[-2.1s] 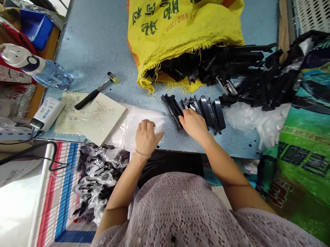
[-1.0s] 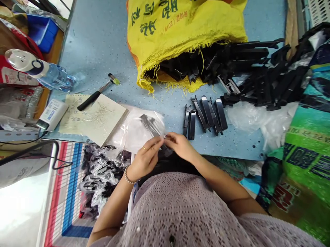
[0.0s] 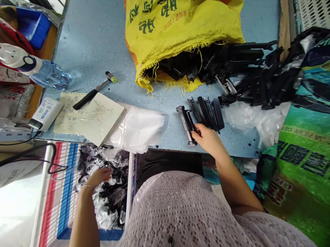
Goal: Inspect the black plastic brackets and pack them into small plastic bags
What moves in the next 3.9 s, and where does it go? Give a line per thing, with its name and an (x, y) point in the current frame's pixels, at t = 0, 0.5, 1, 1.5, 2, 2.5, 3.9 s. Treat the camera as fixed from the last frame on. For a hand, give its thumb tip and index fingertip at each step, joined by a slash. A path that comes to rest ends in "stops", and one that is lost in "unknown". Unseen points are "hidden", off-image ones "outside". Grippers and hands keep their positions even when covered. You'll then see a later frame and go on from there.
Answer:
black plastic bracket pair: (188, 125) (177, 123) (170, 120) (159, 130) (111, 179) hidden hidden
black plastic bracket pair: (200, 112) (200, 112) (200, 112) (200, 112) (200, 112) (200, 112) (174, 125)
small clear plastic bag: (144, 128) (143, 123) (143, 125) (149, 128) (110, 166) hidden hidden
left hand: (117, 165)/(116, 166) (153, 128)/(153, 130) (142, 131)/(146, 129) (154, 147)/(164, 134) (116, 188)/(121, 178) (113, 171)/(111, 171) (150, 128)/(155, 120)
right hand: (192, 132)/(191, 129) (177, 131)/(172, 132) (175, 129)/(172, 125) (162, 134)/(161, 138) (161, 131)/(152, 122) (159, 131)/(150, 119) (178, 138)/(176, 131)

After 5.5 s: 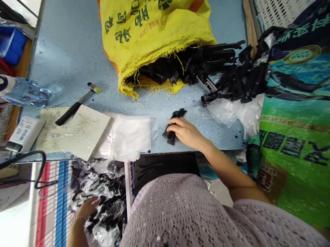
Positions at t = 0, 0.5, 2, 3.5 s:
black plastic bracket pair: (174, 126) (179, 126) (165, 136) hidden
left hand: (109, 195)/(107, 197) (154, 133)/(152, 135) (146, 137)/(148, 121) unknown
right hand: (177, 129)/(169, 132) (179, 136)/(182, 128) (169, 146)/(167, 130) (167, 83)/(176, 76)

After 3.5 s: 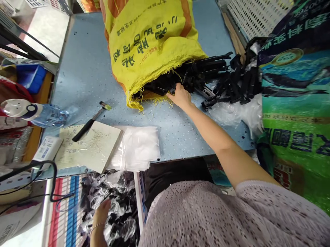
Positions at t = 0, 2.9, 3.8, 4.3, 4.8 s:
black plastic bracket pair: hidden (171, 133) (207, 125) stops
black plastic bracket pair: hidden hidden (168, 129) (183, 137) (196, 140)
black plastic bracket pair: hidden hidden hidden (153, 95) (162, 124)
right hand: (169, 95)/(176, 88) (178, 116)/(175, 122) (172, 124)/(176, 131) (153, 101)/(159, 97) (170, 126)/(171, 125)

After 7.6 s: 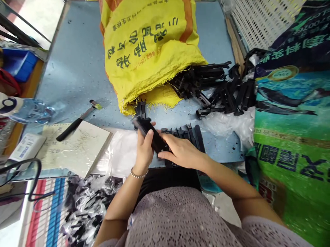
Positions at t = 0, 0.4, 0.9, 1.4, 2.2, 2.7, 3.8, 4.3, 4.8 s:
black plastic bracket pair: (196, 139) (196, 139) (195, 136) (194, 123) stops
black plastic bracket pair: (184, 136) (184, 136) (185, 144) (184, 130) stops
black plastic bracket pair: (174, 134) (174, 134) (176, 146) (176, 131) stops
black plastic bracket pair: (165, 134) (165, 134) (165, 134) (165, 134) (165, 134) (165, 134) (165, 134) (155, 118) (160, 131)
black plastic bracket pair: (151, 135) (151, 141) (162, 152) (158, 144) (141, 145) (139, 147) hidden hidden hidden
left hand: (152, 132)/(150, 123) (153, 137)/(151, 129) (161, 140)/(164, 142) (151, 147)/(152, 139) (128, 153)/(124, 155) (118, 157)/(127, 151) unknown
right hand: (162, 143)/(163, 137) (154, 132)/(160, 141) (187, 148)/(187, 136) (164, 161)/(160, 147) (151, 149)/(144, 152) (153, 152)/(148, 151) (167, 115)/(157, 117) (167, 119)/(163, 109) (161, 144)/(157, 142)

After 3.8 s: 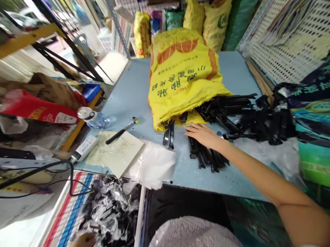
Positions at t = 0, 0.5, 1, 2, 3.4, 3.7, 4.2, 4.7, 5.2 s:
black plastic bracket pair: (193, 144) (186, 134) (188, 147) (179, 169) hidden hidden hidden (117, 196) (180, 141)
small clear plastic bag: (157, 163) (157, 163) (157, 163) (160, 158) (127, 201) (128, 201) (124, 213) (114, 240) (179, 178)
right hand: (194, 134)/(184, 135) (195, 137)/(192, 129) (189, 159)/(184, 158) (184, 172)/(181, 181) (171, 170)/(165, 167) (169, 170)/(165, 164) (168, 170)/(162, 160) (168, 159)/(161, 150) (183, 152)/(181, 146)

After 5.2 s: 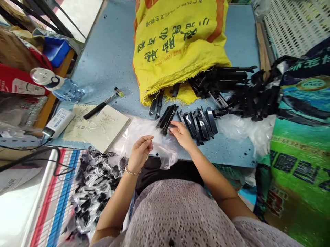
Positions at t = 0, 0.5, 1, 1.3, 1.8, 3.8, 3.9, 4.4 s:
black plastic bracket pair: (167, 119) (167, 119) (167, 119) (167, 119) (167, 119) (167, 119) (166, 117) (172, 111)
small clear plastic bag: (164, 152) (163, 139) (170, 139) (167, 138) (164, 145) hidden hidden hidden
left hand: (151, 140)/(152, 137) (158, 134)/(154, 127) (165, 135)/(159, 135) (156, 134)/(153, 131) (155, 140)/(161, 141) unknown
right hand: (171, 128)/(170, 123) (166, 134)/(165, 134) (172, 133)/(179, 134) (176, 136)/(182, 136) (169, 146)/(171, 152) (168, 129)/(171, 128) (164, 127)/(171, 123) (174, 121)/(176, 112)

